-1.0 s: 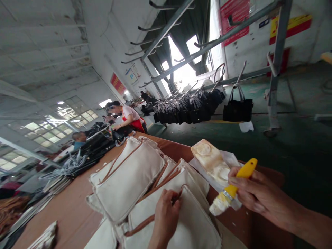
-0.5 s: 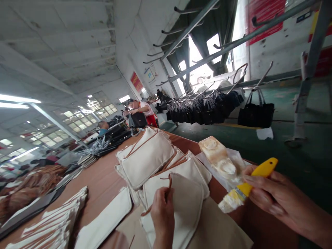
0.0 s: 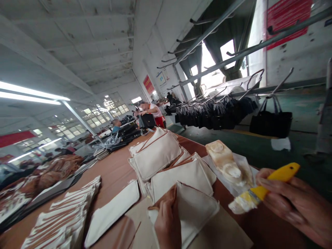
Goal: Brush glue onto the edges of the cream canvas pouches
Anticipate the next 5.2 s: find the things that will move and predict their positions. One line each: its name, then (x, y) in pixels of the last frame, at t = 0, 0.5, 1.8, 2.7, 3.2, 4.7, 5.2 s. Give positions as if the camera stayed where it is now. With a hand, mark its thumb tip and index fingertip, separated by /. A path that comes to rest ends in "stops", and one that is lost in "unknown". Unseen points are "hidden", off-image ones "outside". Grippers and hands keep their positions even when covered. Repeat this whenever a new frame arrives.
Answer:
yellow-handled glue brush: (264, 189) (271, 199) (225, 174) (237, 179) (241, 187) (261, 163) (244, 161)
cream canvas pouch with brown zipper: (188, 211) (188, 220) (206, 222) (215, 227) (200, 237) (205, 210) (191, 226)
left hand: (176, 205)/(176, 204) (178, 210)/(181, 213) (204, 196)/(203, 198) (216, 211)/(213, 212) (219, 231)/(222, 230) (187, 216)/(185, 201) unknown
right hand: (263, 182)/(260, 185) (268, 187)/(266, 190) (223, 168)/(225, 173) (228, 176)/(230, 182) (235, 180)/(238, 188) (256, 162)/(255, 166) (239, 164)/(238, 167)

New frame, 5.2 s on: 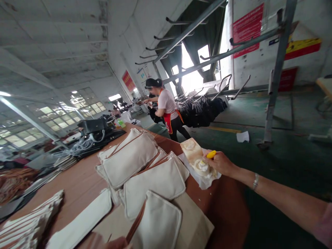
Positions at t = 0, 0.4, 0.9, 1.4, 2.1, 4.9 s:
yellow-handled glue brush: (209, 157) (212, 174) (192, 181) (193, 183) (195, 201) (225, 178)
cream canvas pouch with brown zipper: (157, 232) (151, 240) (160, 242) outside outside (84, 232)
cream canvas pouch with brown zipper: (154, 184) (154, 184) (154, 184) (154, 184) (154, 184) (165, 191)
right hand: (205, 160)/(204, 163) (209, 175)/(207, 175) (190, 176)/(191, 180) (185, 183)/(189, 188) (188, 198)/(193, 201) (224, 169)/(222, 176)

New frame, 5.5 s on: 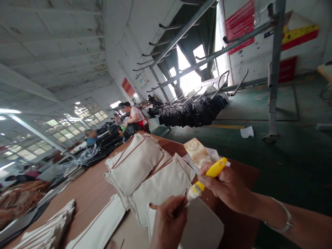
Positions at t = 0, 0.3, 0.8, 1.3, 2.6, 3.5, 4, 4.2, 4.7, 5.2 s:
yellow-handled glue brush: (206, 179) (212, 172) (207, 187) (216, 188) (231, 160) (212, 177) (194, 197) (184, 204) (181, 198) (189, 193)
cream canvas pouch with brown zipper: (193, 225) (199, 228) (204, 234) (180, 240) hidden hidden outside outside outside outside
left hand: (186, 210)/(190, 212) (189, 217)/(192, 211) (194, 222)/(197, 218) (200, 241)/outside unknown
right hand: (200, 177)/(203, 183) (203, 173)/(204, 178) (205, 183)/(206, 189) (210, 182)/(213, 187) (226, 159)/(227, 163) (210, 170)/(214, 175) (191, 193)/(193, 194) (181, 199)/(185, 199) (176, 203)/(179, 202) (183, 192)/(187, 193)

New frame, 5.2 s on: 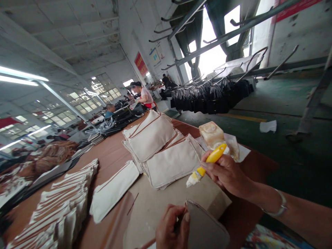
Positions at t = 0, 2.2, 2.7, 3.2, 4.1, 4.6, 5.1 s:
yellow-handled glue brush: (206, 166) hidden hidden hidden (226, 153) (239, 156) (240, 174)
cream canvas pouch with brown zipper: (200, 228) (93, 189) (116, 190) stops
cream canvas pouch with brown zipper: (173, 163) (173, 163) (173, 163) (175, 161) (208, 195) (209, 201) (198, 208)
left hand: (188, 218)/(187, 217) (102, 184)/(97, 193) (149, 159)/(150, 155) (180, 146)/(179, 145) (203, 182)/(201, 184) (203, 192)/(199, 190) (210, 207)/(204, 207)

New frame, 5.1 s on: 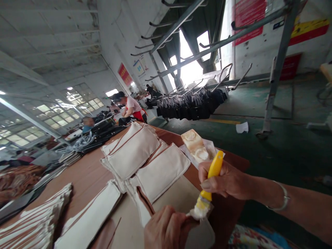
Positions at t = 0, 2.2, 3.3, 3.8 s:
yellow-handled glue brush: (209, 184) (215, 157) (187, 176) (187, 190)
cream canvas pouch with brown zipper: (179, 225) (160, 231) (185, 238) outside
left hand: (190, 221)/(185, 223) (149, 208)/(150, 208) (174, 231)/(172, 231) (186, 241)/(176, 246)
right hand: (202, 183)/(209, 186) (210, 157)/(212, 161) (181, 176)/(185, 178) (183, 188)/(187, 186)

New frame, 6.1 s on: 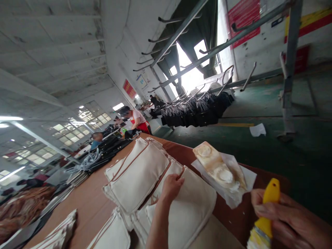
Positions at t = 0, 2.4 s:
yellow-handled glue brush: (265, 218) outside
cream canvas pouch with brown zipper: (184, 204) outside
left hand: (183, 178)/(183, 184) outside
right hand: (256, 202)/(257, 212) outside

